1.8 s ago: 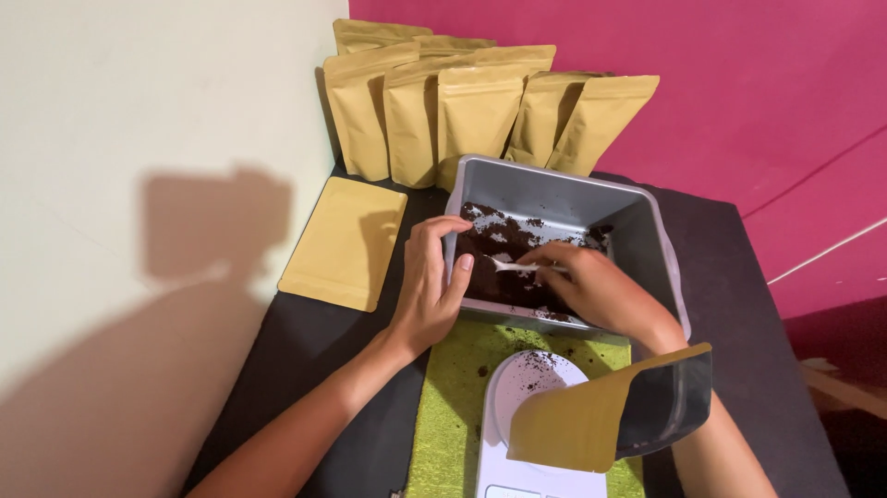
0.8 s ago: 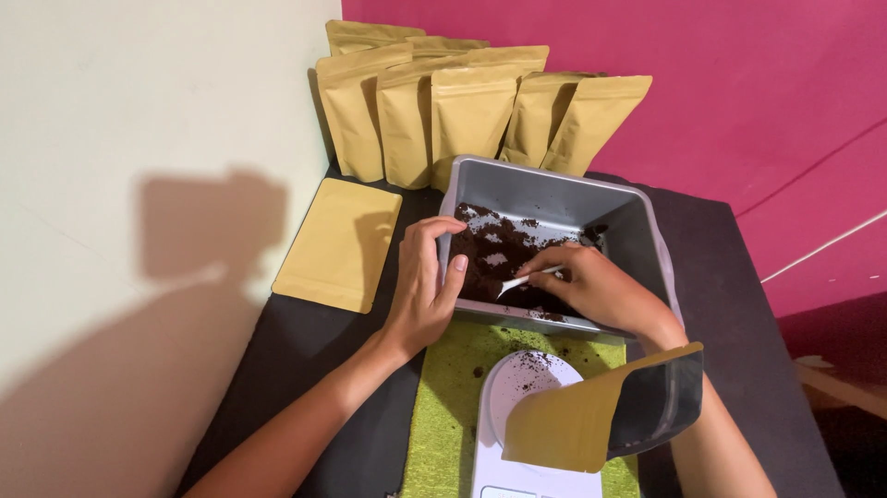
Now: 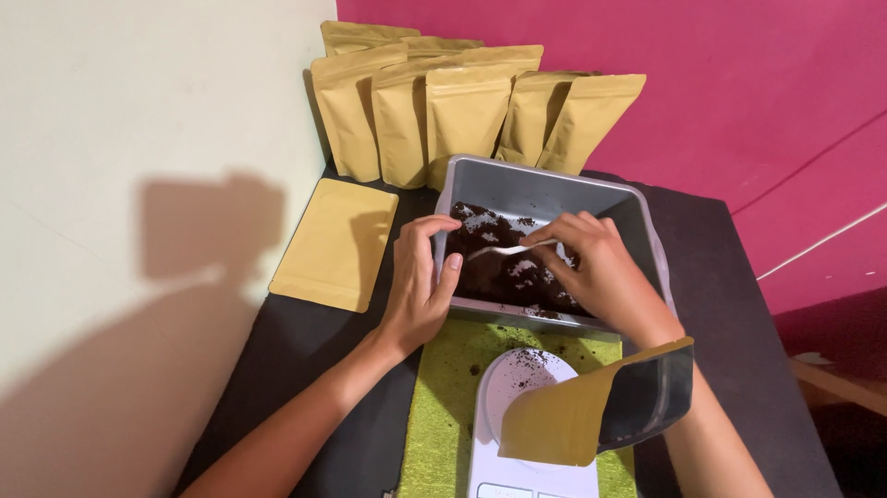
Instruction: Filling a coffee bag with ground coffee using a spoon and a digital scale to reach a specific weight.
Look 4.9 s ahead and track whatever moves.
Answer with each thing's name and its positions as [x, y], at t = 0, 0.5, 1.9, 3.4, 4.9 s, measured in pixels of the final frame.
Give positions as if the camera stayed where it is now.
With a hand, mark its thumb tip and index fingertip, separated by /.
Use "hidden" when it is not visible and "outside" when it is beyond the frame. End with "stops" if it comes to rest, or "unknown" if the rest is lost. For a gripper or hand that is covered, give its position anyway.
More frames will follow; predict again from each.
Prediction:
white plastic spoon: [518, 249] [509, 271] [512, 271] [647, 260] [712, 376]
left hand: [452, 252]/[459, 228] [452, 253]/[458, 229] [453, 253]/[458, 230] [538, 477]/[595, 356] [571, 462]/[582, 356]
right hand: [535, 255]/[525, 247] [520, 270]/[509, 266] [523, 267]/[508, 264] [672, 264]/[658, 254] [759, 418]/[748, 378]

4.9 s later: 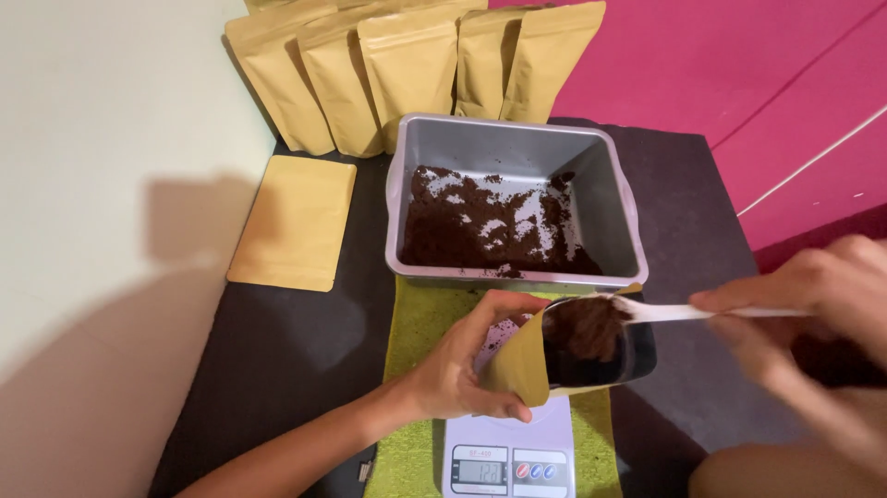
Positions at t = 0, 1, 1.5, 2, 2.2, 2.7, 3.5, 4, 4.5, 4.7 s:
white plastic spoon: [665, 313] [520, 256] [489, 196] [501, 202] [494, 223] [476, 238] [563, 198] [641, 219] [712, 270] [703, 314]
open kraft coffee pouch: [563, 347] [552, 368] [552, 368] [552, 368] [552, 368] [552, 368] [552, 368] [550, 366] [562, 354] [562, 356]
left hand: [525, 413]/[540, 306] [404, 244]/[409, 204] [405, 243]/[409, 204] [405, 242]/[409, 206] [404, 242]/[410, 207] [406, 242]/[411, 207] [471, 449]/[503, 324] [512, 439]/[546, 315] [529, 418]/[536, 313] [530, 414]/[537, 312]
right hand: [712, 350]/[700, 311] [531, 257]/[522, 252] [516, 207]/[497, 198] [541, 211]/[519, 204] [528, 223]/[508, 219] [509, 231]/[481, 233] [591, 198]/[577, 194] [681, 229]/[666, 216] [761, 277]/[739, 262] [755, 327]/[723, 301]

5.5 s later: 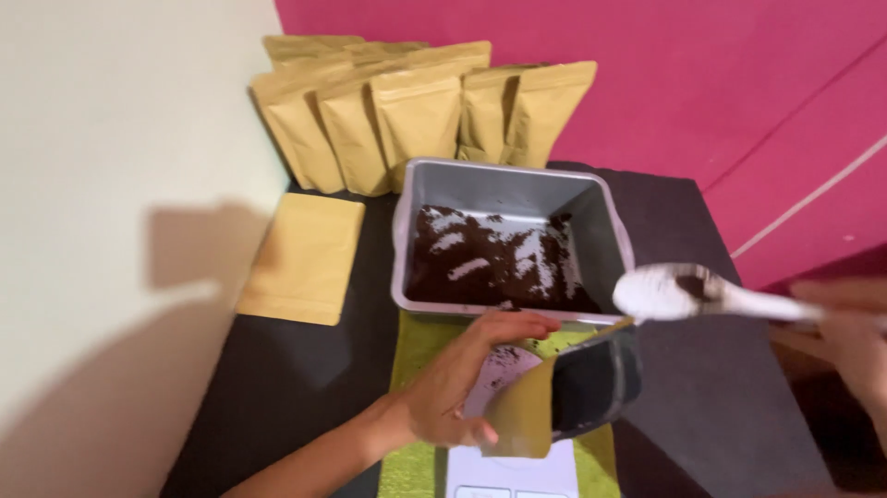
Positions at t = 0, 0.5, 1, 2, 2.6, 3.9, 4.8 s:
white plastic spoon: [741, 300] [510, 295] [502, 240] [493, 273] [468, 239] [518, 239] [596, 237]
left hand: [491, 430]/[536, 330] [413, 279]/[421, 242] [419, 275]/[422, 242] [419, 273]/[421, 243] [417, 274]/[418, 242] [415, 272]/[416, 242] [477, 433]/[496, 333]
right hand: [816, 318]/[785, 301] [514, 293]/[510, 295] [523, 249]/[508, 243] [506, 270]/[494, 261] [501, 246]/[485, 241] [541, 247]/[529, 235] [621, 245]/[613, 238]

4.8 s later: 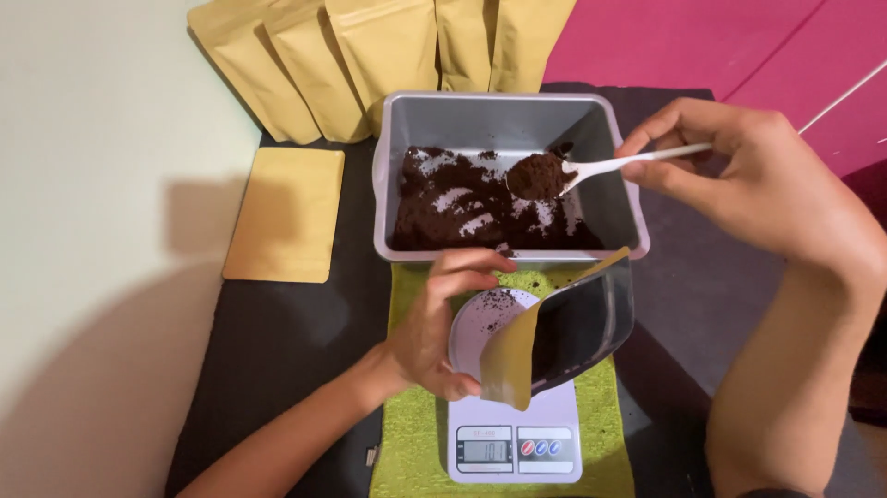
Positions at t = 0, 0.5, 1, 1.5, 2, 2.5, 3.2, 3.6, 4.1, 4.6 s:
white plastic spoon: [603, 166] [629, 182] [662, 216] [658, 275] [708, 289] [595, 208] [476, 228] [489, 202] [547, 172] [653, 184]
left hand: [474, 392]/[491, 284] [501, 416]/[537, 286] [517, 396]/[535, 283] [518, 384]/[530, 280] [491, 392]/[524, 270] [390, 210]/[399, 190] [378, 218]/[395, 193] [380, 215]/[396, 191] [385, 216]/[398, 192] [470, 378]/[491, 280]
right hand: [631, 174]/[622, 166] [667, 194]/[657, 185] [700, 224]/[689, 201] [705, 295]/[687, 260] [777, 278]/[742, 247] [624, 198]/[617, 188] [483, 225]/[479, 223] [510, 193]/[500, 199] [587, 168]/[572, 165] [701, 172]/[692, 172]

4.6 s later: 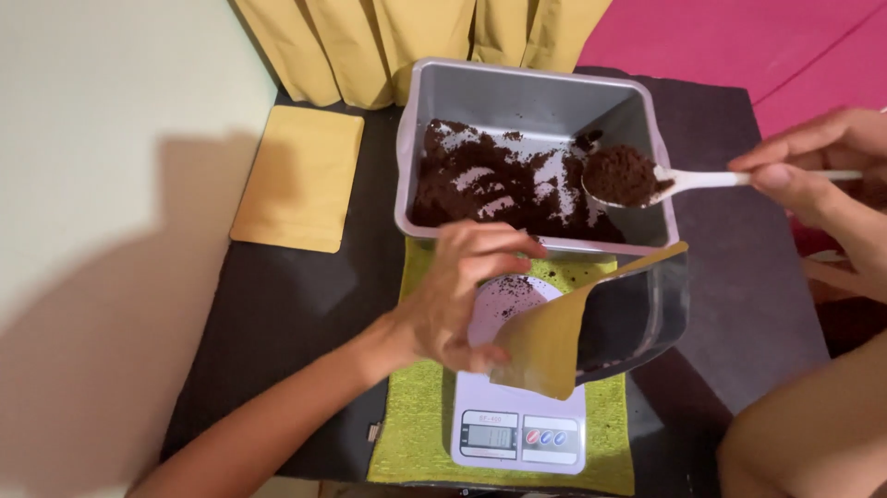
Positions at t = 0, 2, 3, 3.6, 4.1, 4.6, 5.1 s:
white plastic spoon: [700, 180] [723, 136] [524, 178] [643, 155] [725, 233] [689, 306] [832, 201]
left hand: [497, 365]/[523, 265] [405, 186]/[419, 149] [408, 190]/[422, 150] [488, 350]/[522, 246] [533, 400]/[558, 260] [538, 392]/[557, 258] [472, 306]/[496, 219]
right hand: [755, 171]/[743, 171] [741, 174]/[729, 153] [555, 170]/[535, 171] [696, 158]/[678, 144] [798, 236]/[773, 225] [786, 327]/[762, 237] [851, 301]/[830, 301]

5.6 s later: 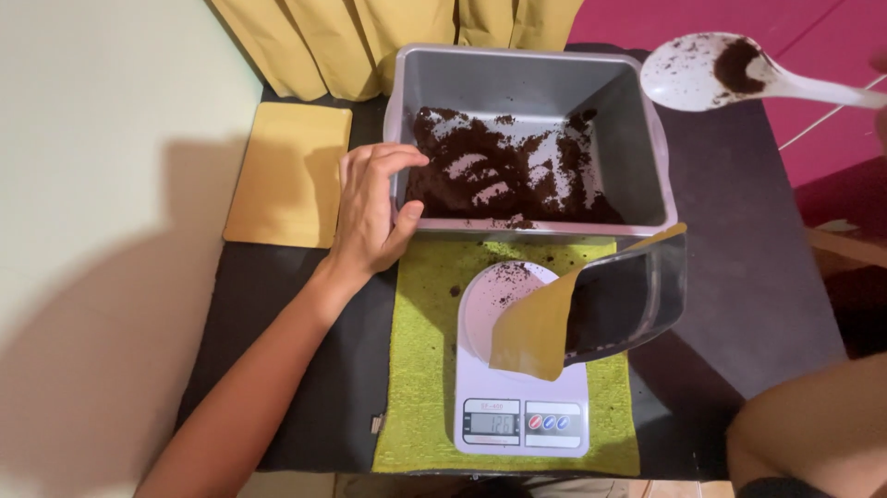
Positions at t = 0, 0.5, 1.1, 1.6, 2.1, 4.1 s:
white plastic spoon: [726, 168] [515, 162] [474, 194] [559, 139] [715, 163] hidden

